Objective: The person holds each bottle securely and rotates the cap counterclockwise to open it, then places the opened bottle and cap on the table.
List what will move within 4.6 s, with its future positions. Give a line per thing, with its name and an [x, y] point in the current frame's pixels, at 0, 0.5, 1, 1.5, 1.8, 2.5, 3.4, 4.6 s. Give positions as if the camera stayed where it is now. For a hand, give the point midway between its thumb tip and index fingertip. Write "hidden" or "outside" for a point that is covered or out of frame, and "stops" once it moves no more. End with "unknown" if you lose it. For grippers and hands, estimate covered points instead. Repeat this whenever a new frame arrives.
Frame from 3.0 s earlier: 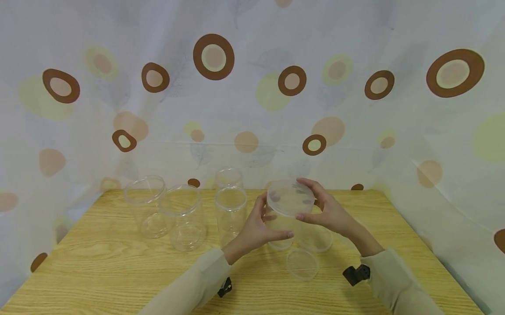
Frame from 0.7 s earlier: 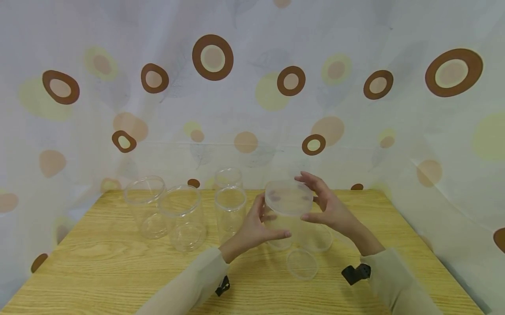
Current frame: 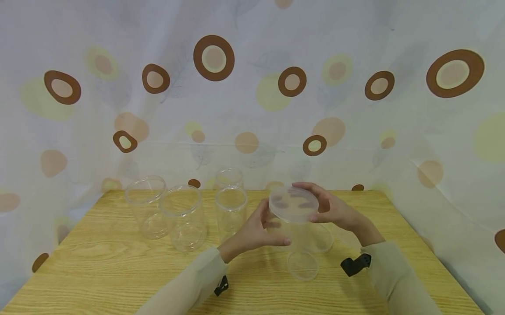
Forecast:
clear plastic jar: [287, 231] [289, 230] [285, 227] [283, 220] [282, 212] [280, 206] stops
translucent round plastic lid: [294, 203] [295, 202] [304, 187] [324, 183] [328, 183] [325, 191] [327, 202] [324, 207]
left hand: [290, 215] [292, 214] [289, 212] [284, 206] [286, 199] [282, 196] [279, 199] [278, 202]
right hand: [304, 199] [307, 196] [315, 184] [332, 181] [338, 180] [333, 186] [326, 193] [322, 201]

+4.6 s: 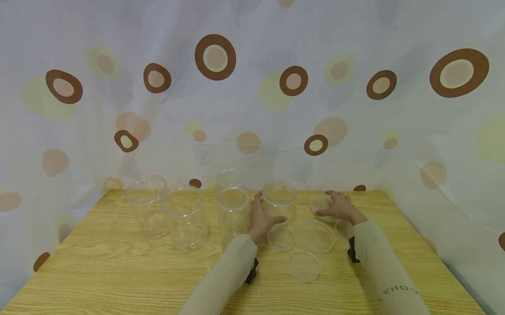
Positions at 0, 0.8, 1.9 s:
left hand: [280, 202] [279, 198] [286, 170]
right hand: [323, 200] [324, 201] [338, 177]

